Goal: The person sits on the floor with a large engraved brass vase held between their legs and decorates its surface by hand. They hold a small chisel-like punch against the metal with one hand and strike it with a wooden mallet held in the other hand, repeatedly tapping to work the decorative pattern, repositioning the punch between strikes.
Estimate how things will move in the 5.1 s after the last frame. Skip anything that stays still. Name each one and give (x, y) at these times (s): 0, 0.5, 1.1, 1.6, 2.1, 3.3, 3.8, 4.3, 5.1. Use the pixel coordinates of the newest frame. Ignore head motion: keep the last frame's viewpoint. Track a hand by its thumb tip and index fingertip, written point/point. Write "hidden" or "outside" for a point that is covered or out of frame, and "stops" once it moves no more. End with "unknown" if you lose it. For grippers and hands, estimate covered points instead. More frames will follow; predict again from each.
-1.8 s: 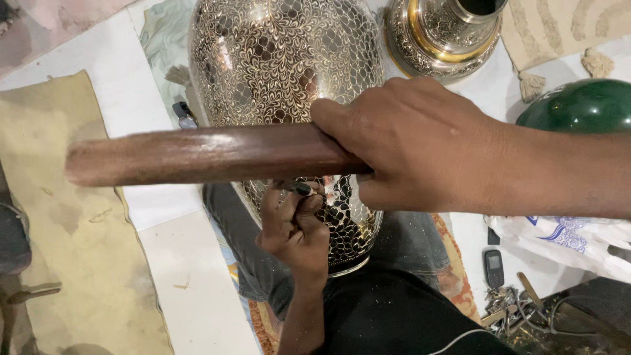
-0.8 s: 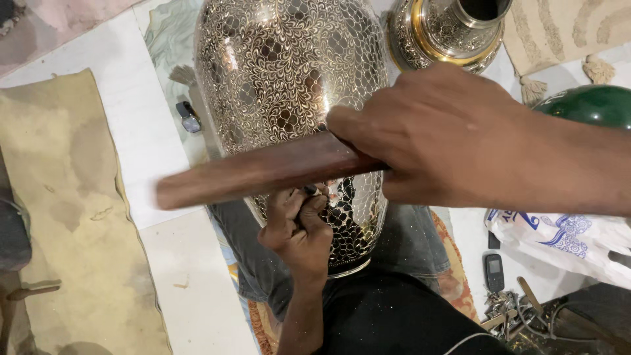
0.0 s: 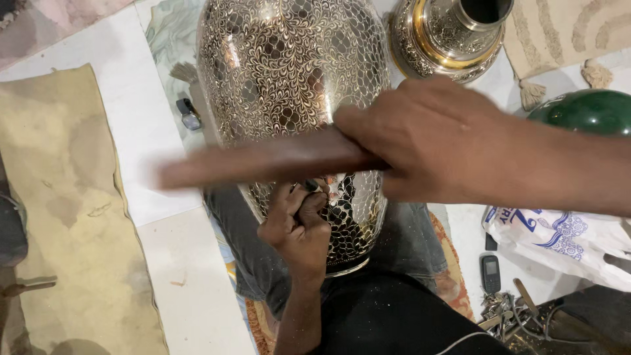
wooden mallet stick: (281, 159) (289, 157) (458, 78) (445, 112) (283, 173) (240, 199) (241, 198) (175, 141) (267, 170)
small metal chisel punch: (311, 184) (313, 185) (200, 211) (236, 213) (268, 214) (272, 214) (275, 215) (267, 214) (286, 215)
left hand: (306, 198)/(299, 170) (306, 198)/(296, 166) (217, 210)/(200, 203) (255, 220)/(233, 200) (272, 215)/(259, 202) (272, 217)/(261, 200) (273, 216)/(259, 199) (277, 216)/(258, 197) (282, 215)/(282, 215)
right hand: (401, 157)/(376, 133) (393, 154)/(368, 132) (416, 165)/(424, 163) (412, 194)/(424, 179) (381, 213)/(360, 174) (339, 193)/(317, 165) (338, 200)/(303, 158) (323, 186)/(307, 157) (361, 198)/(338, 164)

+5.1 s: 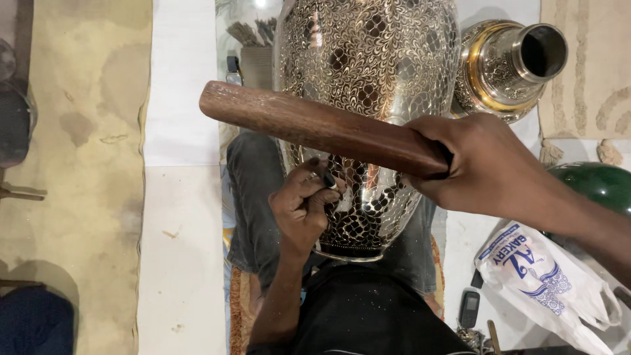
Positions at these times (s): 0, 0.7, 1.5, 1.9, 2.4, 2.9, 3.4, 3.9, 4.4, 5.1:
wooden mallet stick: (330, 130) (297, 150) (285, 120) (289, 114) (281, 120) (317, 147) (306, 137) (283, 87) (297, 96) (336, 134)
small metal chisel punch: (329, 180) (326, 179) (321, 172) (320, 173) (321, 171) (324, 177) stops
left hand: (325, 180)/(327, 179) (321, 187)/(327, 167) (320, 189)/(319, 155) (319, 184)/(317, 155) (321, 182)/(316, 154) (320, 183)/(328, 167) (319, 187)/(324, 158) (320, 185)/(327, 163) (320, 184)/(331, 169) (323, 182)/(333, 176)
right hand: (413, 180)/(399, 143) (388, 185)/(363, 143) (386, 181)/(368, 125) (409, 169)/(395, 140) (393, 172)/(389, 144) (431, 165)/(423, 147) (426, 169)/(420, 154) (404, 160)/(396, 137) (415, 172)/(412, 153) (458, 166)/(445, 156)

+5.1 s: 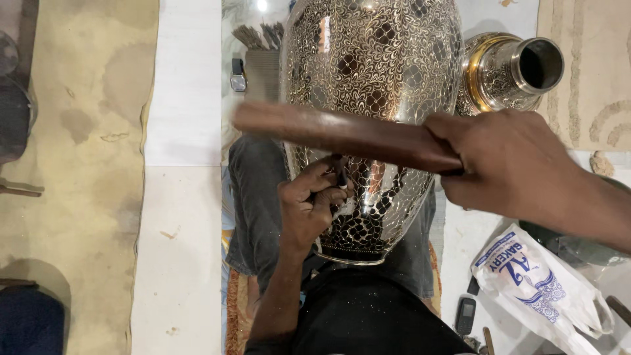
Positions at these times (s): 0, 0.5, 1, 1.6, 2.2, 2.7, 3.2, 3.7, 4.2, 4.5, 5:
wooden mallet stick: (350, 136) (342, 132) (334, 138) (386, 106) (392, 86) (344, 128) (354, 98) (361, 136) (377, 154) (398, 125) (375, 154)
small metal chisel punch: (340, 176) (342, 173) (341, 174) (327, 177) (348, 173) (342, 173) (342, 170) (342, 172) (344, 173) (347, 171) (344, 177)
left hand: (335, 182)/(346, 177) (333, 182)/(340, 155) (327, 182)/(341, 157) (329, 190)/(330, 178) (331, 184)/(346, 159) (322, 183)/(342, 157) (321, 182)/(338, 158) (315, 183)/(342, 157) (312, 177)/(341, 166) (303, 190)/(338, 163) (331, 190)/(343, 165)
right hand: (467, 169)/(455, 160) (452, 168)/(443, 158) (425, 163)/(420, 149) (396, 213)/(403, 188) (416, 181)/(430, 153) (427, 182)/(431, 164) (419, 176)/(438, 162) (437, 204)/(442, 175) (449, 216)/(450, 191) (429, 200)/(448, 184) (446, 210)/(453, 184)

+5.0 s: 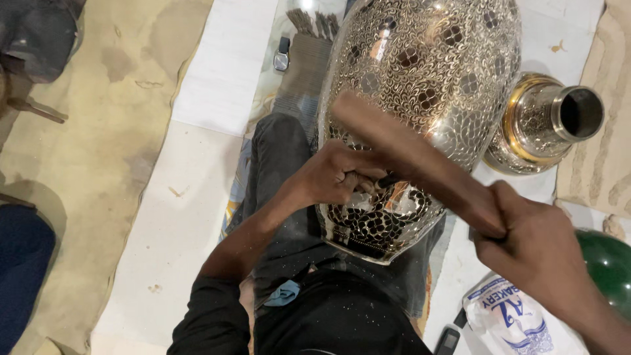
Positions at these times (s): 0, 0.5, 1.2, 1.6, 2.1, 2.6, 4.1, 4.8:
wooden mallet stick: (422, 166) (424, 159) (495, 107) (423, 148) (422, 151) (553, 89) (424, 166) (435, 161)
small metal chisel punch: (389, 180) (390, 178) (391, 172) (386, 170) (385, 168) (386, 169) (387, 175) (388, 175)
left hand: (371, 190)/(393, 168) (368, 192)/(396, 165) (354, 178)/(391, 163) (360, 173)/(392, 156) (351, 172)/(386, 154) (349, 168)/(389, 156) (367, 179)/(397, 162) (366, 173)/(395, 159)
right hand: (484, 236)/(497, 213) (477, 239)/(483, 220) (477, 214)/(488, 200) (477, 225)/(487, 201) (475, 225)/(482, 201) (468, 201)/(481, 194) (471, 232)/(479, 214) (465, 231)/(473, 208)

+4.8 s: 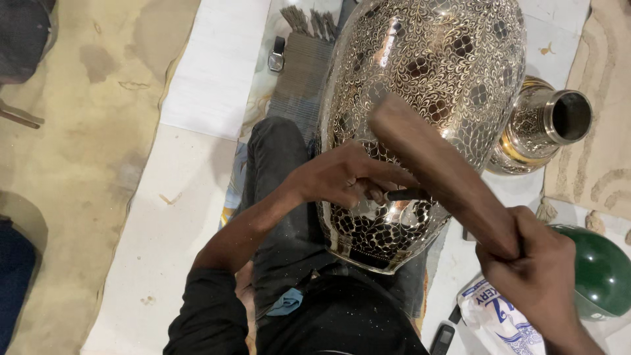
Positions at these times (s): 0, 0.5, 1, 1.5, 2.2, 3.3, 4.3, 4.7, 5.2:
wooden mallet stick: (449, 177) (461, 177) (479, 195) (475, 186) (442, 147) (425, 149) (437, 152) (499, 122) (440, 140)
small metal chisel punch: (405, 195) (404, 195) (388, 149) (398, 171) (397, 180) (399, 183) (405, 183) (405, 184) (400, 170)
left hand: (381, 191)/(415, 182) (366, 194)/(410, 180) (372, 151)/(390, 139) (367, 175)/(407, 154) (372, 178)/(406, 172) (358, 178)/(402, 177) (356, 185)/(410, 173) (365, 181)/(408, 172) (367, 173)/(409, 155)
right hand: (480, 249)/(488, 227) (476, 244)/(489, 232) (455, 248)/(473, 242) (429, 254)/(442, 243) (500, 231)/(513, 208) (483, 237)/(492, 213) (487, 236)/(496, 208) (476, 213)/(506, 215) (457, 224)/(470, 209)

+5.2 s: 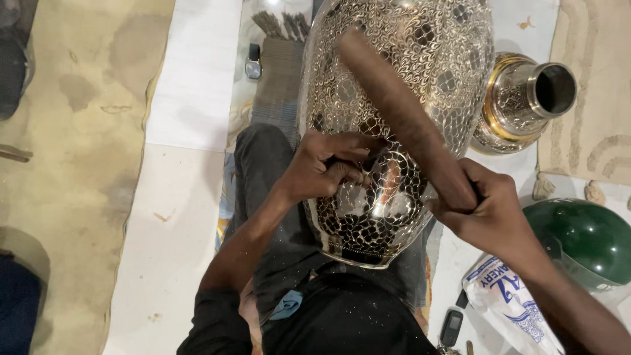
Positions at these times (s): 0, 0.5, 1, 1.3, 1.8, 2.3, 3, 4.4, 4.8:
wooden mallet stick: (409, 123) (507, 93) (417, 101) (428, 96) (415, 121) (407, 132) (492, 97) (457, 110) (443, 116)
small metal chisel punch: (373, 158) (382, 164) (380, 165) (382, 164) (383, 166) (383, 166) (386, 166) stops
left hand: (342, 164)/(378, 142) (351, 169)/(389, 149) (345, 165)/(385, 147) (340, 168)/(389, 151) (336, 169)/(386, 154) (341, 167)/(389, 156) (345, 169)/(388, 158) (348, 169)/(395, 153) (349, 169)/(397, 153)
right hand: (435, 205)/(446, 189) (459, 186)/(471, 173) (469, 196)/(477, 181) (472, 191)/(484, 177) (477, 206)/(476, 173) (472, 211)/(473, 185) (470, 191)/(484, 189) (465, 202)/(484, 188) (468, 200)/(483, 183)

